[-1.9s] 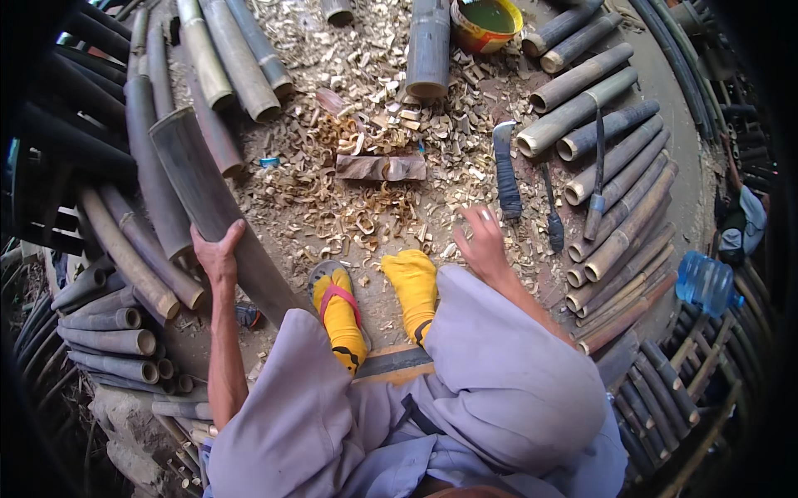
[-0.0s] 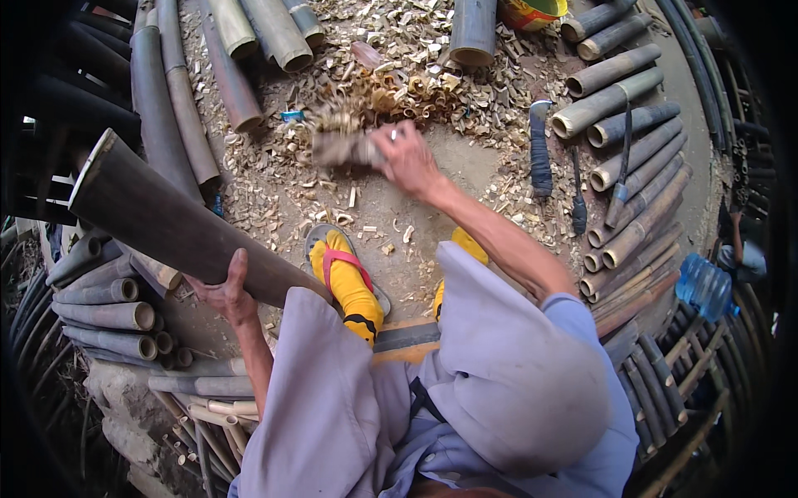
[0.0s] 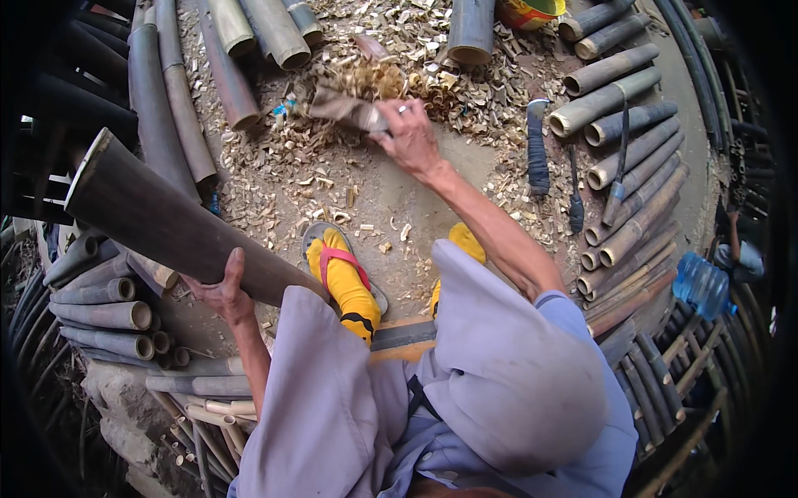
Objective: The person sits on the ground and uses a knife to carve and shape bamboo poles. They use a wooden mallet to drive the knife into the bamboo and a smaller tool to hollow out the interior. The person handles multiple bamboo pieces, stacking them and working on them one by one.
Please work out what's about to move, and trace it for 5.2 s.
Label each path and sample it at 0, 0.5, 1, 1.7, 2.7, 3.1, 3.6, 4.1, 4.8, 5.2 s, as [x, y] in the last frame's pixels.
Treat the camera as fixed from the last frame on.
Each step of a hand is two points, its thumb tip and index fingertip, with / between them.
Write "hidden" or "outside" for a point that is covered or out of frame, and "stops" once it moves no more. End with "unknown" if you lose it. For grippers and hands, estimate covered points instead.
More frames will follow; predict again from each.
thick plain dark bamboo tube: [190, 237] [200, 254] [185, 260] [198, 264] [192, 243] [157, 235] [220, 182] [237, 164] [355, 141] [424, 167]
notched wooden block: [352, 112] [509, 260] [467, 270] [478, 157] [403, 95] [389, 86] [403, 152] [395, 75] [403, 87] [406, 82]
short blue-grey bamboo tube: [471, 27] [471, 27] [471, 27] [471, 27] outside outside stops
left hand: [236, 251]/[188, 236] [231, 259]/[187, 241] [234, 258]/[183, 237] [232, 270]/[176, 253] [229, 258]/[194, 242] [167, 254]/[143, 222] [265, 215]/[236, 177] [279, 200]/[249, 167] [381, 161]/[349, 131] [441, 160]/[419, 142]
right hand: [373, 138]/[377, 108] [495, 282]/[505, 276] [488, 269]/[484, 265] [487, 188]/[491, 175] [469, 24]/[465, 3] [394, 94]/[398, 66] [435, 166]/[436, 145] [432, 71]/[412, 62] [427, 86]/[418, 73] [423, 226]/[455, 173]

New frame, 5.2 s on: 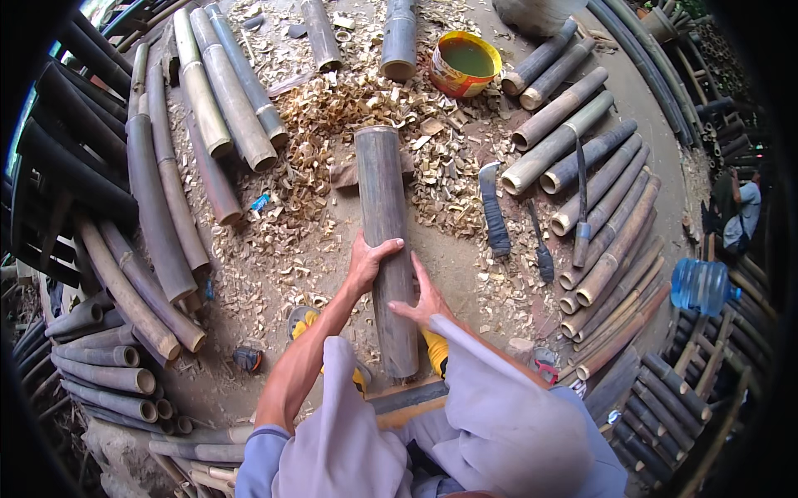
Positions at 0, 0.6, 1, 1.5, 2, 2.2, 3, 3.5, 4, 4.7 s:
thick plain dark bamboo tube: [387, 249] [389, 255] [390, 252] [402, 252] [401, 253] [405, 255] [558, 214] [307, 199] [343, 241] [332, 250]
bamboo tube with two notches: [152, 212] [152, 212] [152, 212] [152, 212] [152, 209] [165, 230] [359, 285] [342, 303] [342, 303] [322, 313]
left hand: [399, 241]/[382, 225] [395, 243]/[380, 229] [397, 246]/[375, 232] [145, 320]/[128, 327] [186, 248]/[167, 254] [208, 280]/[199, 268] [291, 345]/[275, 305] [202, 306]/[237, 279] [254, 306]/[235, 289] [290, 351]/[257, 332]
right hand: [391, 303]/[417, 250] [393, 295]/[402, 244] [382, 291]/[412, 241] [391, 288]/[411, 243] [394, 283]/[411, 244] [393, 282]/[408, 243] [579, 185]/[552, 127] [300, 250]/[299, 210] [442, 227]/[445, 215] [348, 266]/[325, 228]

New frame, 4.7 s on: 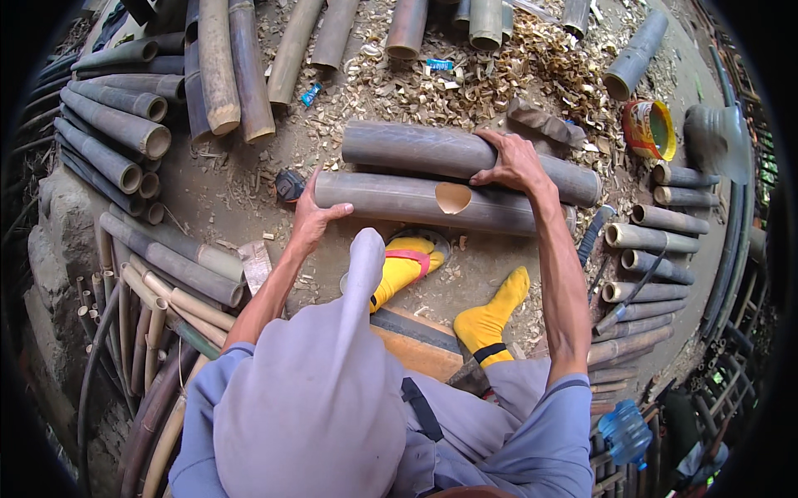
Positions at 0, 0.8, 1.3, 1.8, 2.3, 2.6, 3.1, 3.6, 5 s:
thick plain dark bamboo tube: [471, 157] [477, 167] [472, 164] [469, 160] [469, 160] [466, 156] [465, 138] [469, 132] [466, 151]
bamboo tube with two notches: [443, 203] [483, 211] [487, 205] [490, 205] [483, 205] stops
left hand: [351, 209]/[325, 168] [335, 185]/[325, 164] [325, 173]/[312, 159] [322, 170]/[306, 152] [320, 168]/[299, 152] [317, 168]/[297, 150] [317, 169]/[295, 148] [323, 168]/[300, 150] [323, 172]/[304, 151]
right hand: [475, 182]/[478, 135] [431, 216]/[439, 147] [415, 204]/[421, 141] [402, 174]/[414, 127] [406, 170]/[408, 161] [398, 158]/[416, 136] [402, 122]/[420, 110] [411, 108]/[431, 103] [409, 165]/[419, 123]

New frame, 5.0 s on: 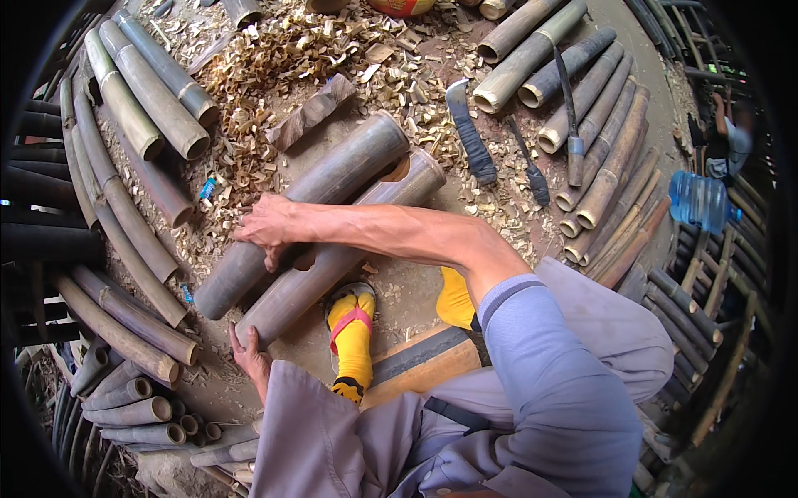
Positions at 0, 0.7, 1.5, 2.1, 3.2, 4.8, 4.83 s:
thick plain dark bamboo tube: [297, 209] [308, 215] [291, 235] [291, 234] [309, 216] [315, 208] [315, 210]
bamboo tube with two notches: [337, 247] [339, 247] [332, 262] [335, 257] [343, 246] [349, 243] [349, 244]
broad knife with wrapped handle: [470, 132] [470, 132] [470, 132] [470, 132] [470, 132] [453, 184] [451, 184]
left hand: [249, 326]/[230, 323] [254, 328]/[237, 325] [263, 320]/[245, 317] [261, 321]/[243, 317] [308, 308]/[256, 246] [348, 278]/[298, 204] [348, 278]/[298, 204]
right hand: [275, 272]/[249, 238] [290, 278]/[255, 246] [328, 294]/[257, 268] [325, 294]/[255, 269] [351, 242]/[303, 203] [453, 192]/[440, 165] [452, 192]/[440, 165]

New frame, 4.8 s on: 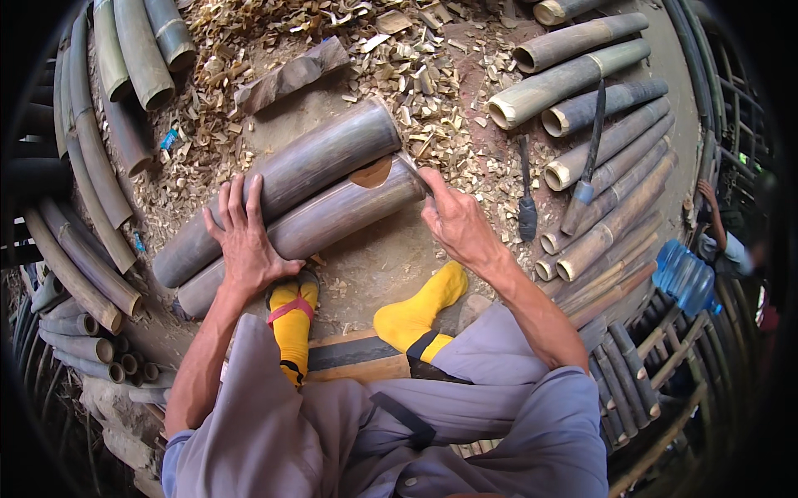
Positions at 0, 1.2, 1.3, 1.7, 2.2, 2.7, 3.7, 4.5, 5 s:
thick plain dark bamboo tube: [274, 184] [272, 189] [273, 185] [273, 186] [273, 186] [259, 189] [255, 202] stops
bamboo tube with two notches: [303, 230] [300, 232] [301, 229] [300, 230] [299, 231] [287, 238] [271, 251] stops
broad knife with wrapped handle: [430, 199] [432, 166] [432, 183] [424, 196] [421, 197] [374, 231] [278, 270] [272, 272] [269, 276]
right hand: [429, 205]/[425, 172] [414, 179]/[417, 142] [418, 183]/[421, 149] [417, 200]/[418, 173] [416, 200]/[419, 181] [371, 231]/[366, 201] [284, 269]/[274, 247] [280, 267]/[274, 252] [276, 270]/[274, 257]

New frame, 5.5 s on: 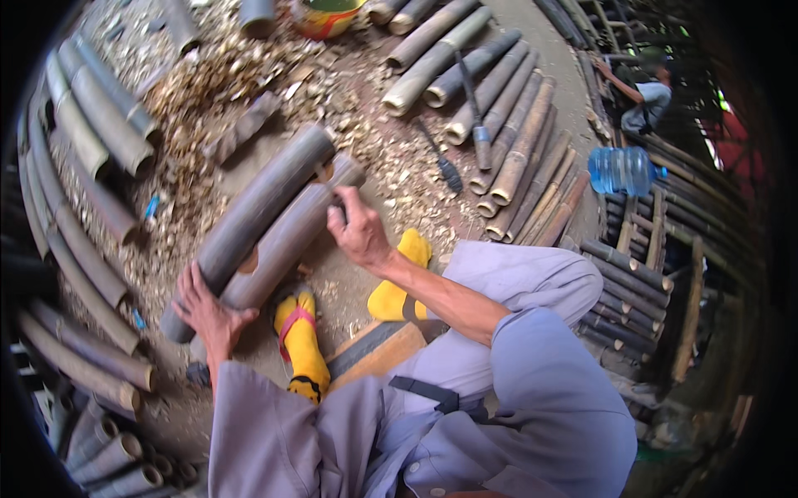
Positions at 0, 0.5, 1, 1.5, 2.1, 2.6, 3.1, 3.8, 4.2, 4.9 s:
thick plain dark bamboo tube: [243, 224] [241, 222] [240, 225] [230, 241] [230, 241] [230, 241] [230, 241] [257, 227] [296, 176] [293, 207]
bamboo tube with two notches: [281, 247] [277, 245] [282, 242] [271, 263] [252, 233] [109, 335] [116, 429] stops
notched wooden block: [242, 128] [242, 128] [242, 128] [242, 128] [242, 128] [242, 128] [242, 128] [242, 128] [242, 128] [229, 142]
broad knife with wrapped handle: [342, 212] [404, 169] [413, 180] stops
small carving tool with black handle: [443, 162] [443, 162] [463, 185] [463, 192] stops
left hand: [251, 314]/[191, 265] [241, 321]/[185, 268] [251, 319]/[189, 268] [273, 302]/[250, 272] [267, 306]/[236, 296] [121, 338]/[112, 349] [102, 419]/[99, 434] [250, 297]/[224, 262] [317, 267]/[292, 224] [219, 174]/[211, 142]
right hand: [331, 212]/[337, 192] [404, 172]/[416, 156] [453, 196]/[463, 179] [342, 265]/[331, 247] [321, 299]/[308, 287] [326, 279]/[312, 267] [326, 278]/[313, 266] [300, 284]/[297, 259] [293, 229]/[315, 176] [300, 253]/[318, 190]

